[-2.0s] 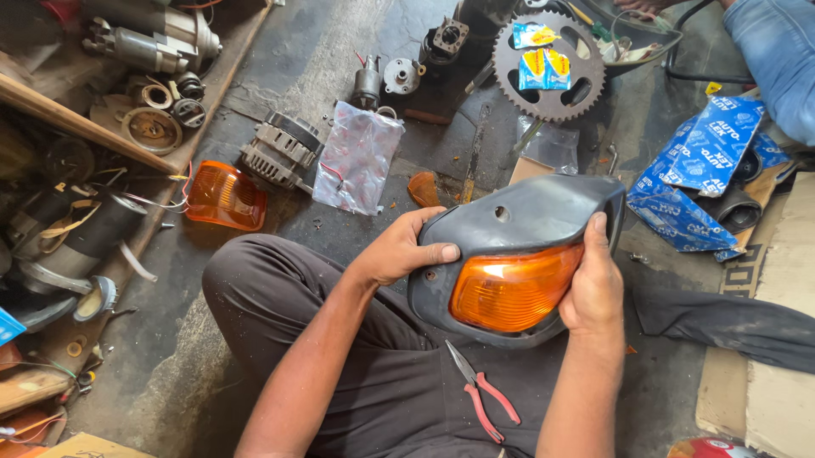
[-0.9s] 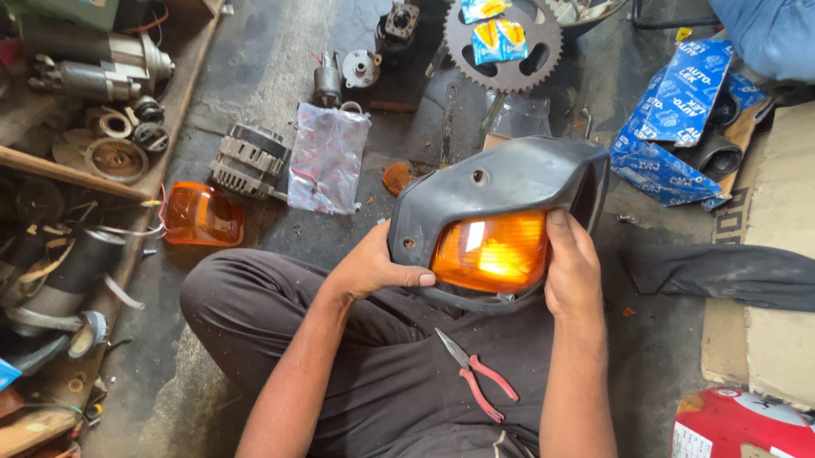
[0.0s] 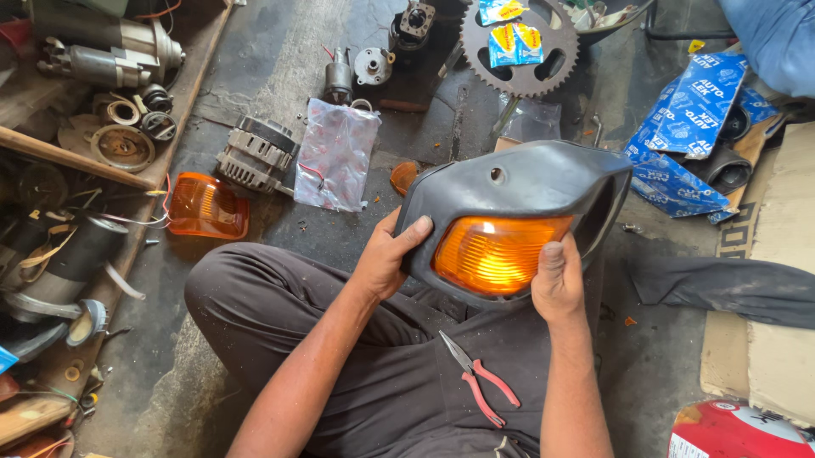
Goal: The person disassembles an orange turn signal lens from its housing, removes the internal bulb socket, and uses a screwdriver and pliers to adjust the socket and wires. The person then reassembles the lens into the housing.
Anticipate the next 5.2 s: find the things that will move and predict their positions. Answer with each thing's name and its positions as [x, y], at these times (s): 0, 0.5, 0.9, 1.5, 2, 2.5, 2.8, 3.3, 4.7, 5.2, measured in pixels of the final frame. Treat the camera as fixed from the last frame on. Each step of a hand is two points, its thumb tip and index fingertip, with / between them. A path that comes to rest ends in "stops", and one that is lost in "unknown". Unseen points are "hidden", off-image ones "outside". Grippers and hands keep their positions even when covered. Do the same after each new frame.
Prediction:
dark grey plastic headlight housing: [520, 206] [523, 214] [527, 226] [524, 215] [530, 222] [546, 241] [606, 214] [584, 224] [514, 269] [507, 230]
orange turn signal lamp with white back: [497, 254] [501, 268] [501, 277] [495, 262] [496, 267] [504, 300] [548, 286] [507, 274] [471, 293] [469, 274]
left hand: [425, 222]/[436, 207] [433, 243]/[440, 224] [436, 247]/[445, 232] [427, 229]/[439, 217] [429, 231]/[440, 219] [450, 278]/[450, 253] [510, 385]/[531, 357] [474, 357]/[493, 325] [434, 261]/[428, 239] [425, 252]/[423, 245]
right hand: [555, 246]/[536, 214] [578, 256]/[551, 218] [610, 258]/[572, 223] [592, 235]/[570, 209] [593, 219]/[570, 194] [639, 275]/[613, 243] [644, 248]/[620, 219] [621, 263]/[611, 237] [535, 296]/[550, 270] [521, 285]/[556, 268]

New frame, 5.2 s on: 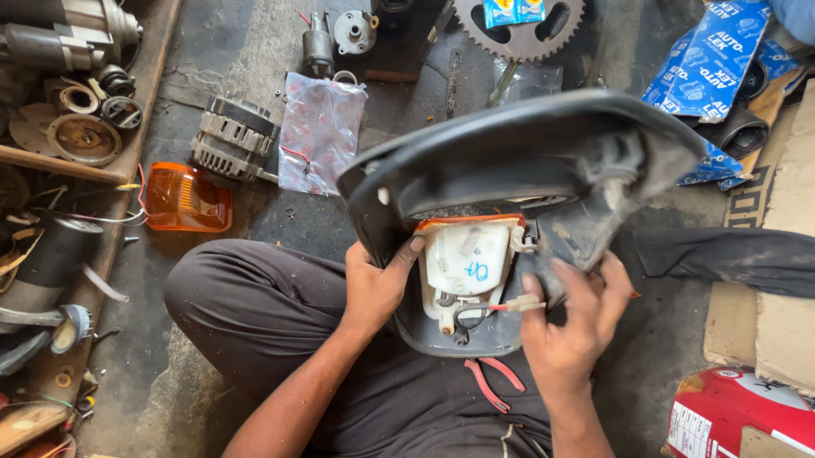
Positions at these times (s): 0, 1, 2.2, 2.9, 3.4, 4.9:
dark grey plastic headlight housing: [509, 216] [534, 232] [495, 253] [508, 235] [512, 232] [505, 243]
left hand: [421, 242]/[419, 234] [425, 244]/[417, 224] [421, 241]/[407, 220] [422, 247]/[415, 230] [425, 244]/[413, 224] [430, 252]/[419, 229]
right hand: [526, 277]/[564, 258] [527, 258]/[566, 255] [525, 264]/[544, 237] [534, 259]/[555, 224] [522, 257]/[541, 225] [522, 267]/[528, 248]

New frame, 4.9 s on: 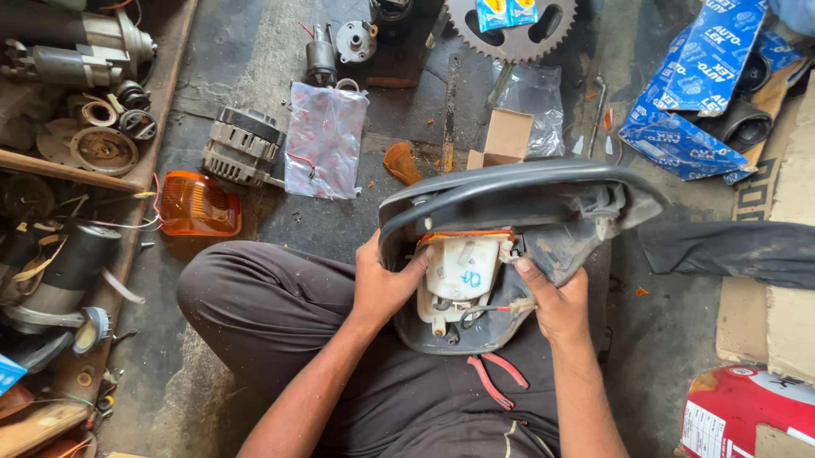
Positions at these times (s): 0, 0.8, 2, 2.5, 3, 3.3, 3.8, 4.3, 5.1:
dark grey plastic headlight housing: [503, 239] [480, 228] [493, 209] [508, 209] [500, 208] [495, 203] [439, 230] [476, 227] [691, 125]
orange turn signal lamp with white back: [462, 272] [470, 271] [468, 279] [476, 277] [475, 278] [474, 270] [470, 292] [445, 294] [427, 275]
left hand: [429, 250]/[418, 227] [429, 246]/[426, 236] [415, 245]/[421, 227] [426, 262]/[426, 217] [434, 255]/[422, 218] [446, 269]/[404, 198] [494, 313]/[489, 233] [461, 279]/[442, 240] [414, 244]/[456, 190]
right hand: [521, 263]/[527, 244] [526, 283]/[548, 240] [528, 260]/[536, 234] [546, 253]/[547, 234] [576, 244]/[553, 225] [558, 249]/[554, 224] [503, 268]/[518, 222] [535, 252]/[544, 221] [788, 140]/[737, 135]

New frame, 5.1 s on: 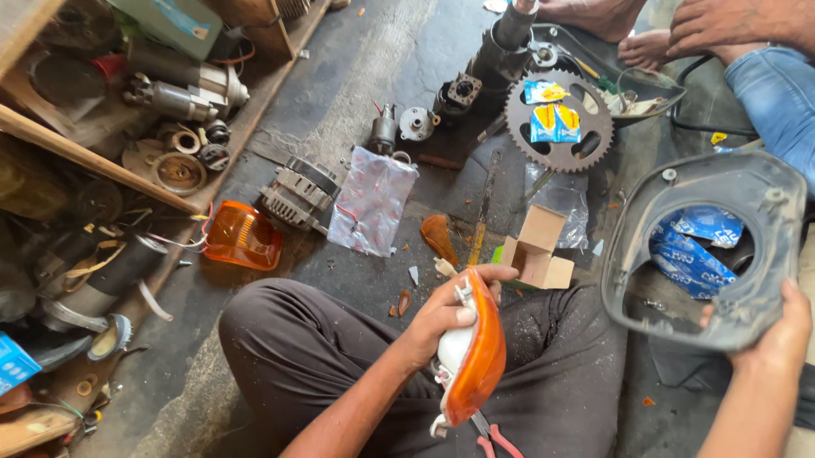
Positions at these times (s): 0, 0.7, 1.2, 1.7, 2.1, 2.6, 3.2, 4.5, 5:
dark grey plastic headlight housing: [707, 252] [637, 213] stops
orange turn signal lamp with white back: [471, 347] [487, 339] [494, 349] [495, 334] [478, 360] [467, 363] [471, 367] [467, 353] [468, 354]
screwdriver with green handle and yellow shaft: hidden hidden hidden hidden hidden hidden [718, 225] [542, 391] [542, 378]
left hand: [468, 317]/[506, 274] [497, 331]/[481, 281] [489, 329]/[488, 290] [456, 384]/[463, 324] [487, 343]/[491, 328] [479, 331]/[477, 331] [465, 336]/[481, 343] [483, 299]/[483, 311] [486, 300]/[483, 315]
right hand: [794, 282]/[747, 268] [685, 239]/[676, 241] [503, 371]/[514, 317] [522, 350]/[511, 302] [508, 363]/[511, 321] [672, 323]/[678, 300] [706, 220]/[724, 208] [561, 417]/[556, 392] [556, 398]/[548, 376]

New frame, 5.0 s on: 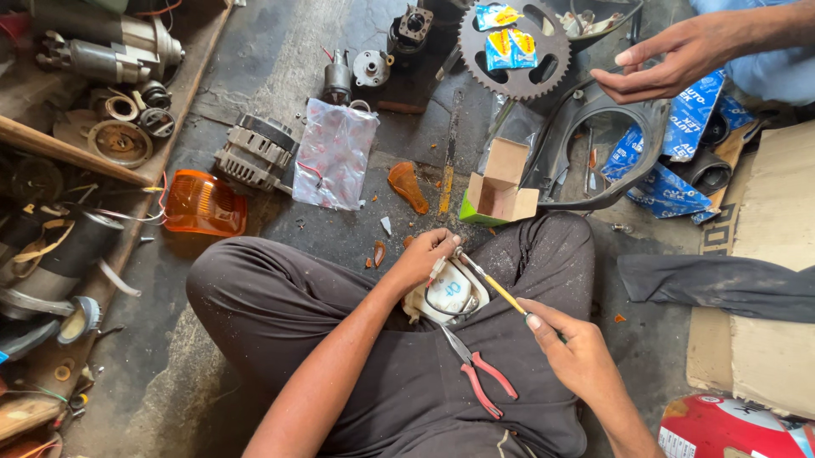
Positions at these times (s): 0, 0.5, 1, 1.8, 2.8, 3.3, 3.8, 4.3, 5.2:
orange turn signal lamp with white back: [446, 293] [450, 293] [449, 293] [452, 298] [453, 286] [460, 300] [457, 312] [456, 306] [440, 299]
red-handled needle-nose pliers: [475, 368] [475, 368] [475, 368] [475, 368] [475, 368] [477, 371] [543, 363] [460, 231] [439, 215]
screwdriver with green handle and yellow shaft: [514, 303] [518, 302] [516, 303] [517, 307] [518, 295] [484, 412] [553, 338] [546, 255] [475, 263]
left hand: [458, 239]/[457, 254] [461, 240]/[459, 254] [459, 239]/[459, 252] [461, 246]/[453, 253] [440, 243]/[449, 248] [441, 280]/[456, 271] [474, 273]/[495, 268] [473, 234]/[490, 203] [445, 208]/[453, 165]
right hand: [529, 319]/[521, 301] [538, 319]/[528, 303] [533, 321]/[524, 304] [531, 316]/[521, 329] [536, 323]/[542, 298] [482, 420]/[501, 395] [552, 360]/[544, 361] [514, 250]/[511, 249] [458, 269]/[458, 267]

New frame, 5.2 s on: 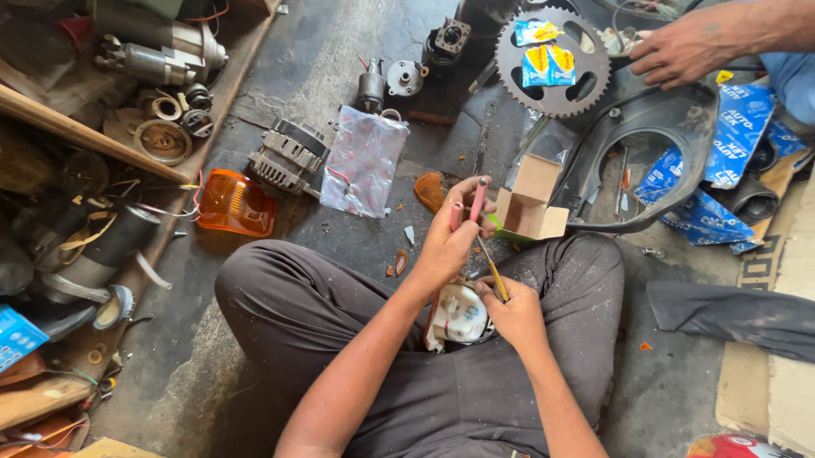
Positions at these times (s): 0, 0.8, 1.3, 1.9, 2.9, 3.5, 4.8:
screwdriver with green handle and yellow shaft: [498, 280] [499, 283] [541, 286] [531, 335] [537, 326] [535, 315] [541, 324]
left hand: [472, 224]/[483, 181] [475, 235]/[485, 198] [469, 212]/[477, 223] [456, 211]/[478, 220] [474, 223]/[479, 231] [464, 211]/[471, 222] [472, 210]/[477, 224]
right hand: [480, 285]/[481, 283] [480, 286]/[482, 284] [535, 307]/[535, 278] [548, 364]/[547, 341] [565, 331]/[540, 345] [548, 340]/[548, 314] [566, 330]/[560, 329]

